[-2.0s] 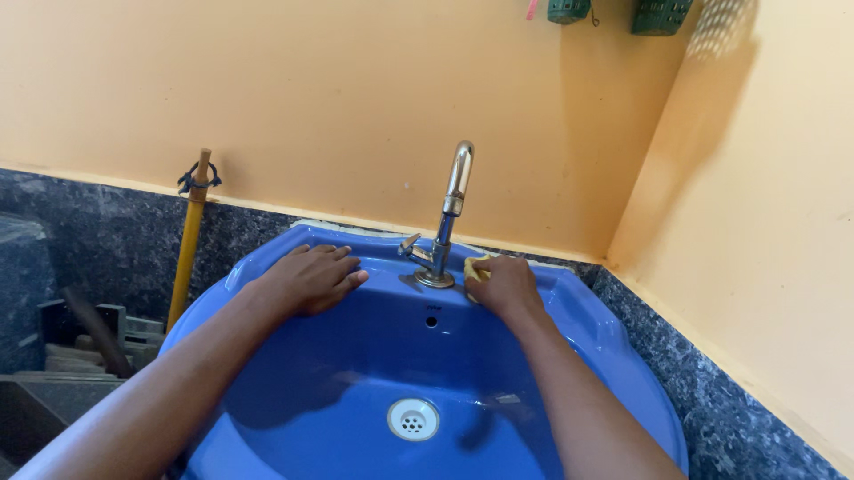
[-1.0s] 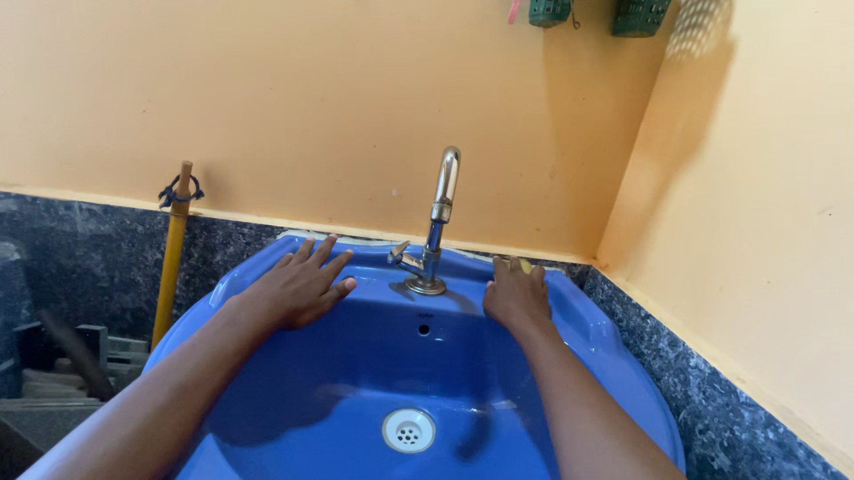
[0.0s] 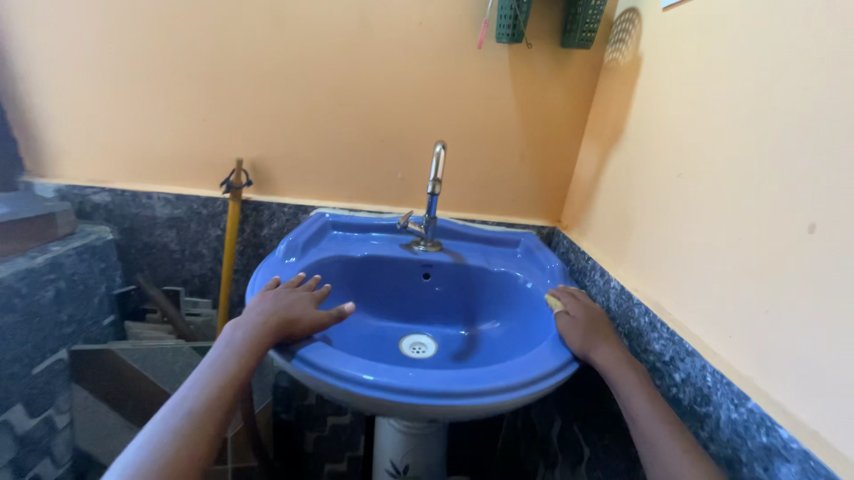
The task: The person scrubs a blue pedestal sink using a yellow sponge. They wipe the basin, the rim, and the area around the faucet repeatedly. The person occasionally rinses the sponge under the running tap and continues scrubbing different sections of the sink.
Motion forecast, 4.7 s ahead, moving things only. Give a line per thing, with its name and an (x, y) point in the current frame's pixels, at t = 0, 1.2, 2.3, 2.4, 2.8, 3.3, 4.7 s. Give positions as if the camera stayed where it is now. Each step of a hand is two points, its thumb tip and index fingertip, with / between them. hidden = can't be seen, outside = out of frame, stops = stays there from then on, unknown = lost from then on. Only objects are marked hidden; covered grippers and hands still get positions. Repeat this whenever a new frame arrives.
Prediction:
yellow sponge: (555, 303) (399, 350) (501, 345) (516, 337) (404, 350) (406, 374) hidden
left hand: (343, 312)/(330, 285) (324, 309)/(323, 311) (334, 326)/(317, 275) (335, 325)/(318, 275) (334, 326)/(326, 277) (364, 292)/(326, 261) (285, 299)/(294, 302)
right hand: (561, 307)/(551, 290) (402, 363)/(410, 342) (519, 351)/(503, 326) (533, 345)/(520, 319) (389, 379)/(406, 336) (473, 338)/(476, 303) (460, 340)/(471, 305)

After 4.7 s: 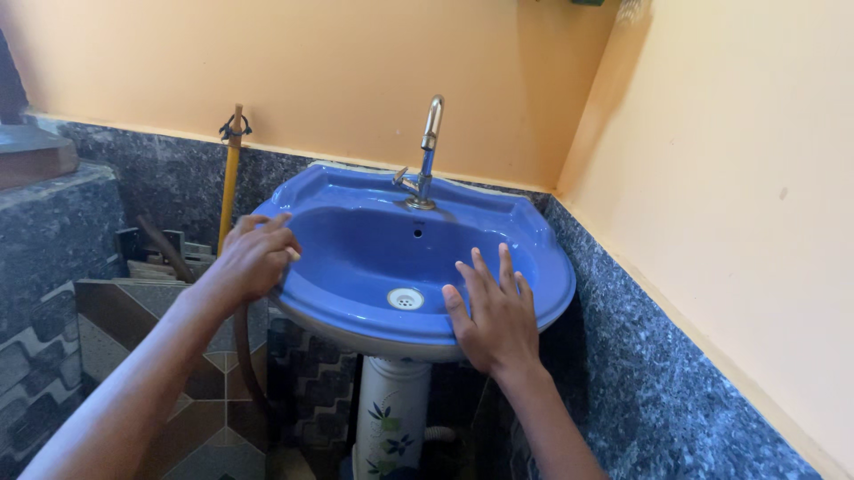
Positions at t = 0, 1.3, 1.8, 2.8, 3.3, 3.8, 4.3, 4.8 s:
yellow sponge: hidden (294, 238) (316, 215) (352, 177) (369, 177) (369, 173) (376, 218) (396, 219)
left hand: (294, 249)/(302, 252) (295, 261)/(298, 240) (327, 198)/(318, 171) (351, 193)/(358, 174) (352, 185)/(354, 168) (359, 198)/(378, 177) (388, 205)/(375, 206) (381, 204)/(373, 183)
right hand: (448, 293)/(464, 265) (438, 296)/(458, 279) (446, 200)/(465, 191) (473, 192)/(479, 189) (469, 190)/(476, 189) (466, 191)/(475, 187) (462, 195)/(474, 190) (421, 208)/(431, 203)

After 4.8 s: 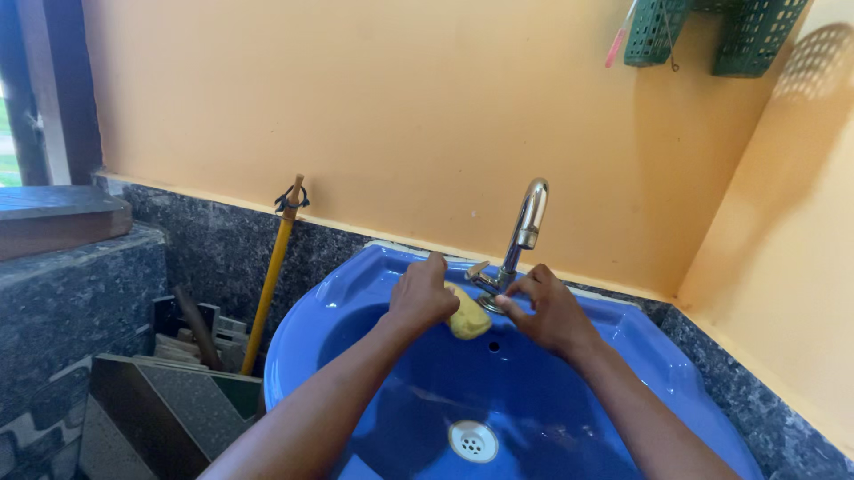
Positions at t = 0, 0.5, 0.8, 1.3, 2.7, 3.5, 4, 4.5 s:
yellow sponge: (466, 315) (497, 317) (577, 321) (585, 307) (599, 314) (561, 301) (626, 312) (667, 386)
left hand: (448, 294)/(439, 267) (430, 296)/(427, 283) (423, 298)/(421, 289) (428, 287)/(433, 271) (438, 288)/(440, 259) (438, 288)/(436, 258) (436, 293)/(430, 275) (417, 342)/(428, 291)
right hand: (501, 306)/(511, 297) (497, 337)/(522, 326) (562, 313)/(577, 299) (571, 312)/(582, 295) (604, 325)/(607, 315) (555, 316)/(555, 306) (627, 324)/(639, 294) (670, 396)/(667, 367)

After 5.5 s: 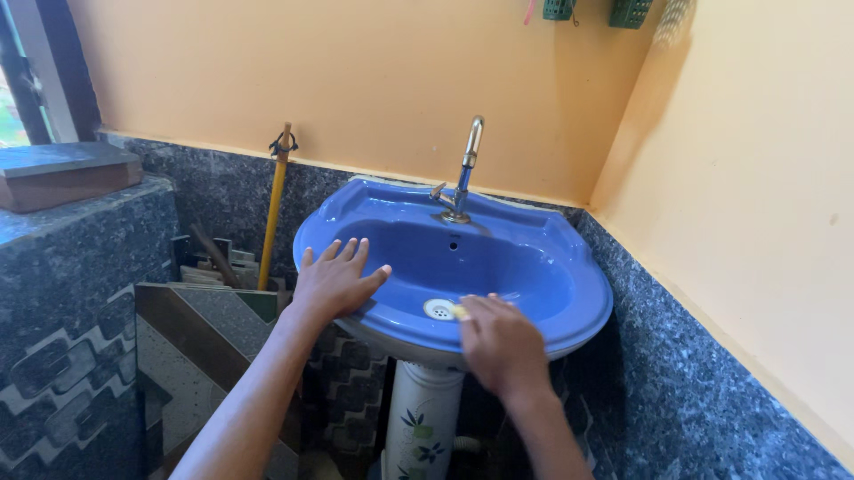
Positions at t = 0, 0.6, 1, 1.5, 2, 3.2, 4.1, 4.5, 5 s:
yellow sponge: (462, 313) (390, 305) (527, 312) (423, 309) hidden (431, 323) (386, 312) (369, 308) (359, 288)
left hand: (385, 271)/(360, 238) (372, 269)/(369, 244) (376, 263)/(363, 233) (383, 265)/(374, 226) (382, 260)/(372, 225) (381, 260)/(372, 236) (467, 312)/(447, 327) (379, 281)/(378, 266) (368, 270)/(362, 244)
right hand: (471, 315)/(466, 297) (392, 313)/(399, 319) (533, 308)/(528, 304) (430, 308)/(436, 310) (476, 311)/(494, 306) (448, 301)/(440, 309) (512, 294)/(520, 285) (513, 294)/(524, 287) (516, 315)/(528, 300)

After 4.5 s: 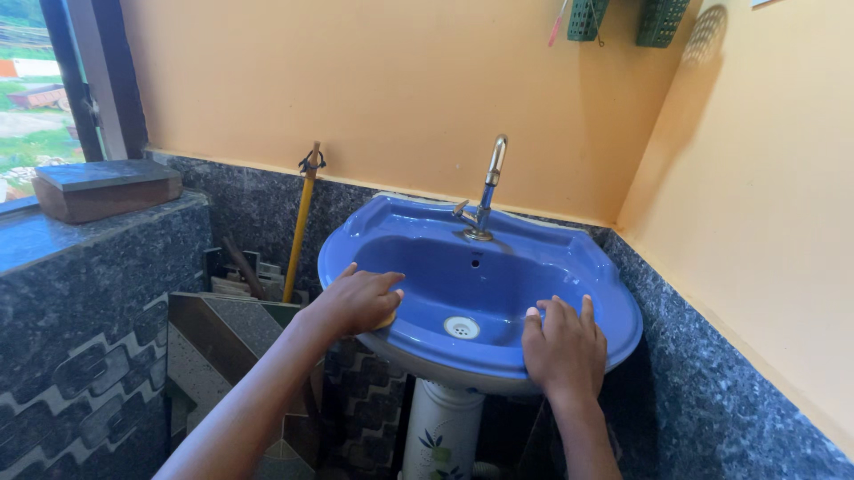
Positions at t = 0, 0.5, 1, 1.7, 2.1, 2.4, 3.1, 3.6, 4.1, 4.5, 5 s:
yellow sponge: (387, 321) (378, 301) (377, 306) (378, 308) (375, 311) (379, 306) (380, 307) (373, 260) (396, 228) (403, 235) (412, 243)
left hand: (397, 295)/(397, 280) (387, 284)/(382, 258) (382, 298)/(383, 286) (379, 291)/(384, 275) (380, 291)/(384, 274) (382, 291)/(385, 273) (384, 293)/(385, 271) (374, 265)/(372, 240) (391, 231)/(374, 212) (402, 228)/(393, 224) (422, 236)/(402, 227)
right hand: (532, 312)/(543, 305) (534, 333)/(548, 318) unknown

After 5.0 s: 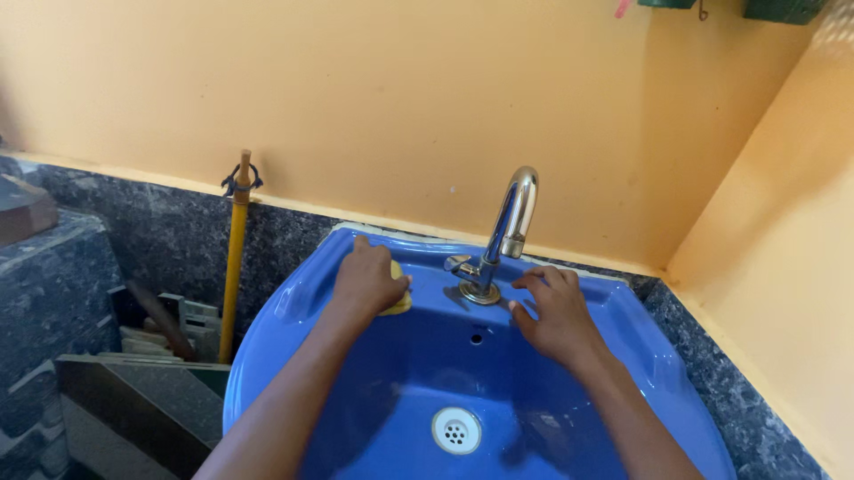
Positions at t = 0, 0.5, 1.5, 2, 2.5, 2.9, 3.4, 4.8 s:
yellow sponge: (398, 292) (427, 289) (526, 296) (548, 281) (576, 297) (561, 306) (517, 324) (472, 313)
left hand: (411, 283)/(383, 266) (423, 299)/(426, 286) (408, 293)/(403, 278) (415, 302)/(407, 286) (412, 294)/(401, 263) (415, 298)/(403, 265) (418, 302)/(412, 267) (477, 326)/(437, 302)
right hand: (513, 310)/(517, 288) (427, 331)/(430, 299) (525, 308)/(530, 290) (536, 297)/(549, 275) (561, 308)/(586, 291) (547, 315)/(568, 303) (512, 319)/(521, 303) (518, 310)/(518, 284)

